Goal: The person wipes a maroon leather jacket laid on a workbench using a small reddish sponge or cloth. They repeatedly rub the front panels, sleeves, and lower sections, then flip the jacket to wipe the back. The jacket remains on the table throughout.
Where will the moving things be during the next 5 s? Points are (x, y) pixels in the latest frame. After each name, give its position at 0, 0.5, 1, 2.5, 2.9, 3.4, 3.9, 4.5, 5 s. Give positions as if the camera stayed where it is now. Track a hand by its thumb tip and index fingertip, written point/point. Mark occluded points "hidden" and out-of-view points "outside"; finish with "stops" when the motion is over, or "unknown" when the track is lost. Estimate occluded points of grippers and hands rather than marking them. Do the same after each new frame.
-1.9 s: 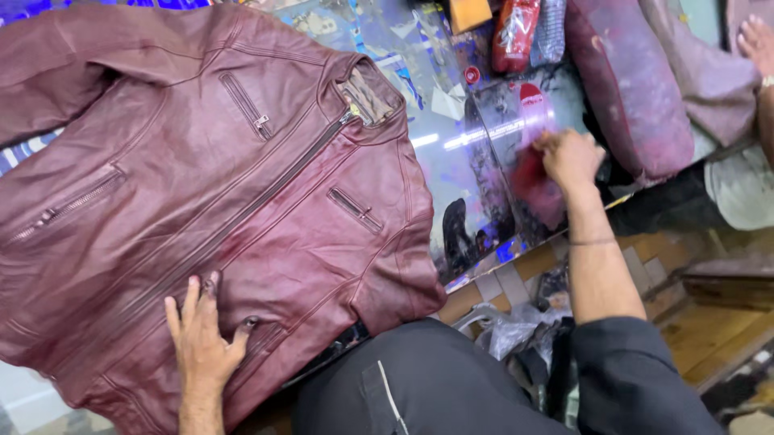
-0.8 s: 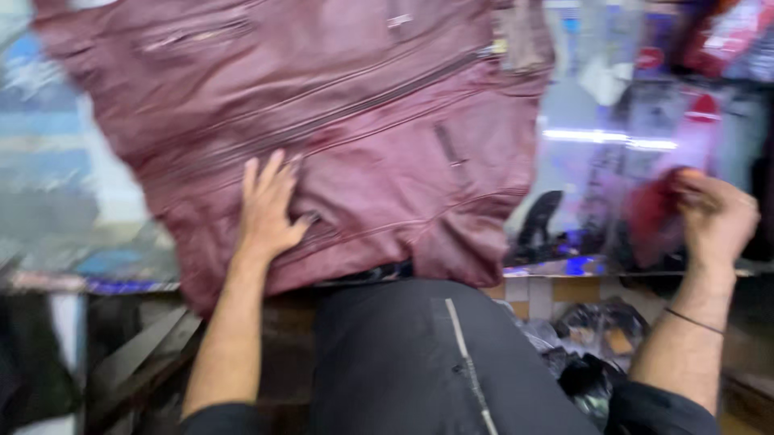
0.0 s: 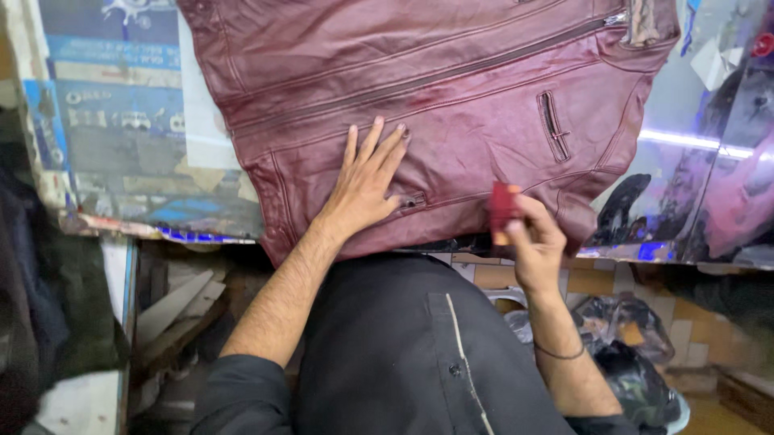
small red-stained orange sponge: (503, 211) (462, 188) (476, 158) (458, 180) (498, 193) (467, 171) (454, 121) (521, 177) (515, 153)
left hand: (401, 201)/(408, 136) (409, 220)/(409, 145) (420, 223)/(420, 147) (406, 200)/(408, 123) stops
right hand: (515, 215)/(527, 194) (469, 202)/(458, 191) (471, 178)/(464, 173) (457, 206)/(439, 190) (487, 209)/(479, 199) (459, 183)/(452, 178) (461, 146)/(450, 135) (506, 195)/(490, 191) (506, 170)/(494, 164)

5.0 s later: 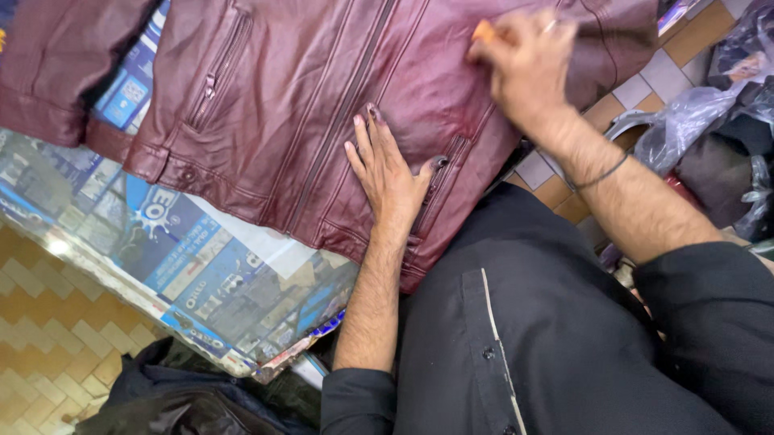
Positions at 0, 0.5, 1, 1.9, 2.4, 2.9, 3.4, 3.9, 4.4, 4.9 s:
small red-stained orange sponge: (485, 36) (500, 18) (476, 63) outside outside (445, 6) (432, 2) outside outside outside
left hand: (436, 163)/(372, 113) (432, 165)/(373, 115) (427, 166)/(368, 114) (386, 130)/(324, 86) (389, 129)/(317, 88) (393, 124)/(331, 87) (400, 122)/(343, 77) (401, 124)/(342, 73) (406, 120)/(349, 71) (398, 130)/(347, 78)
right hand: (492, 58)/(477, 64) (506, 45)/(491, 50) (486, 78)/(476, 77) (423, 20)/(409, 13) outside (450, 12)/outside (443, 16)/(433, 11) outside outside outside

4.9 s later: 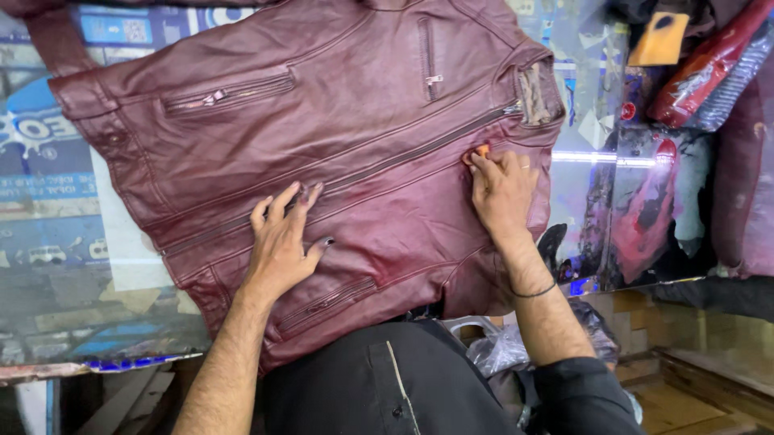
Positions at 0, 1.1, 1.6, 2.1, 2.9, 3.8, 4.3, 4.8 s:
maroon leather jacket: (360, 173) (360, 173) (360, 173) (360, 173) (398, 169) (385, 176) (396, 174) (367, 186)
small red-stained orange sponge: (478, 157) (652, 196) (637, 226) (641, 206) (512, 229) (476, 235) (420, 280) (380, 264)
left hand: (323, 246)/(316, 188) (489, 302)/(506, 272) (489, 281)/(505, 273) (518, 264)/(535, 256) (327, 218)/(336, 190) (336, 181)/(335, 161) (332, 171)/(334, 156) (330, 162)/(327, 149)
right hand: (481, 167)/(479, 155) (652, 200)/(660, 188) (641, 225)/(638, 214) (643, 216)/(640, 202) (527, 249)/(511, 228) (479, 251)/(489, 223) (415, 295)/(426, 284) (378, 268)/(376, 265)

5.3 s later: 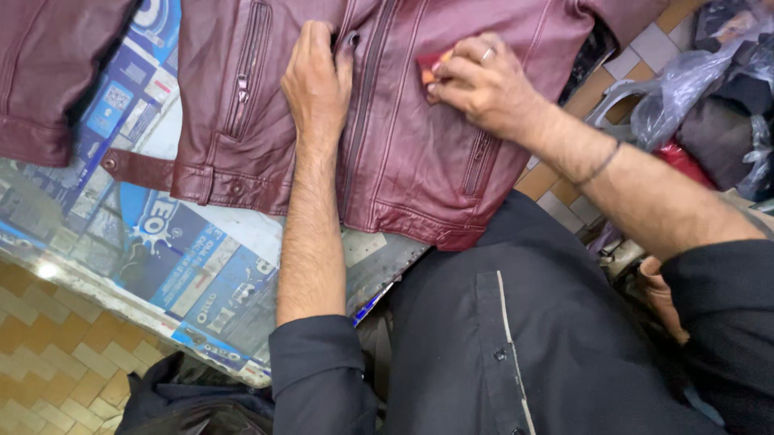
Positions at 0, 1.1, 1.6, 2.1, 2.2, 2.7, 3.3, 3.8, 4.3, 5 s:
maroon leather jacket: (385, 18) (381, 20) (380, 7) outside stops
small red-stained orange sponge: (435, 71) (480, 49) (446, 36) (422, 43) (418, 68) outside (438, 0) (433, 87) outside outside
left hand: (347, 44)/(328, 33) (350, 45)/(330, 27) (353, 41)/(349, 6) (353, 35)/(362, 6) (354, 35)/(363, 6) (355, 31)/(366, 1) (358, 25)/outside (362, 26)/outside (361, 25)/outside (362, 32)/outside
right hand: (458, 72)/(451, 77) (485, 69)/(474, 72) (458, 51)/(444, 40) (444, 39)/(431, 45) (436, 56)/(422, 62) outside/(443, 6) (449, 8)/(437, 8) (459, 83)/(440, 92) outside outside

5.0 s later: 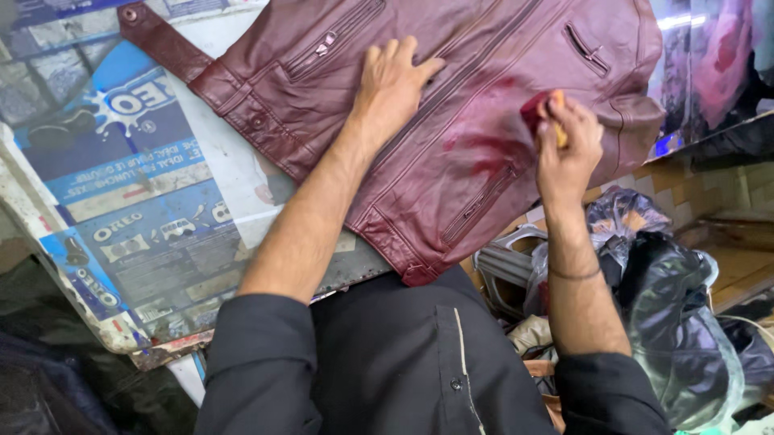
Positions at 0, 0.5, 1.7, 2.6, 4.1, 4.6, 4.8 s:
maroon leather jacket: (480, 60) (480, 60) (480, 60) (456, 94) stops
small red-stained orange sponge: (545, 115) (493, 176) (473, 178) (451, 194) (479, 206) (453, 198) (464, 177)
left hand: (420, 79)/(443, 58) (392, 162)/(404, 133) (384, 212)/(388, 191) (395, 260)/(365, 242) (400, 259)/(388, 238) (394, 253)/(376, 220) (394, 256)/(376, 222)
right hand: (540, 129)/(546, 109) (483, 187)/(476, 182) (478, 194)/(469, 189) (449, 218)/(436, 214) (477, 225)/(468, 218) (460, 212)/(444, 210) (457, 196)/(443, 190)

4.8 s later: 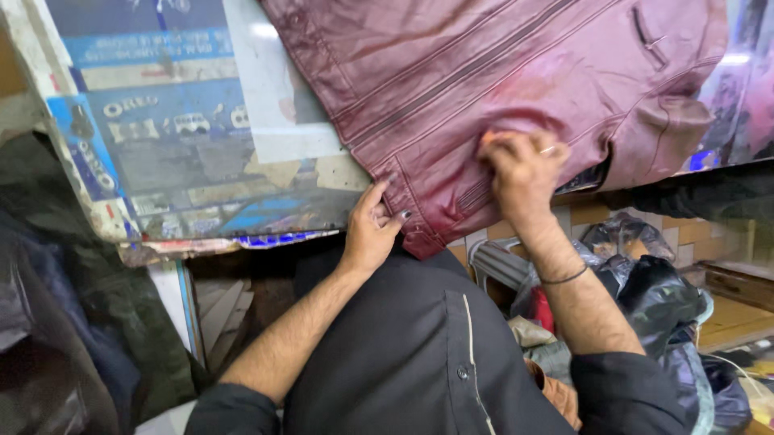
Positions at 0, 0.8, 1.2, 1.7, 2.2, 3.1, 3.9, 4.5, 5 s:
maroon leather jacket: (514, 42) (516, 42) (514, 43) (504, 49) (497, 51) (481, 32) (460, 41) (471, 40) (510, 21)
small red-stained orange sponge: (495, 145) (494, 155) (509, 136) (537, 157) (468, 211) (704, 113) outside (770, 80) (734, 129)
left hand: (403, 216)/(392, 177) (403, 216)/(393, 177) (399, 218)/(389, 176) (397, 218)/(388, 174) (391, 222)/(380, 179) (335, 216)/(298, 188) (332, 195)/(282, 179) (340, 201)/(306, 184) (366, 178)/(320, 165)
right hand: (482, 164)/(469, 154) (506, 169)/(495, 168) (506, 148)/(494, 150) (546, 172)/(530, 165) (477, 229)/(469, 211) (694, 131)/(718, 112) outside outside (754, 84)/(738, 84)

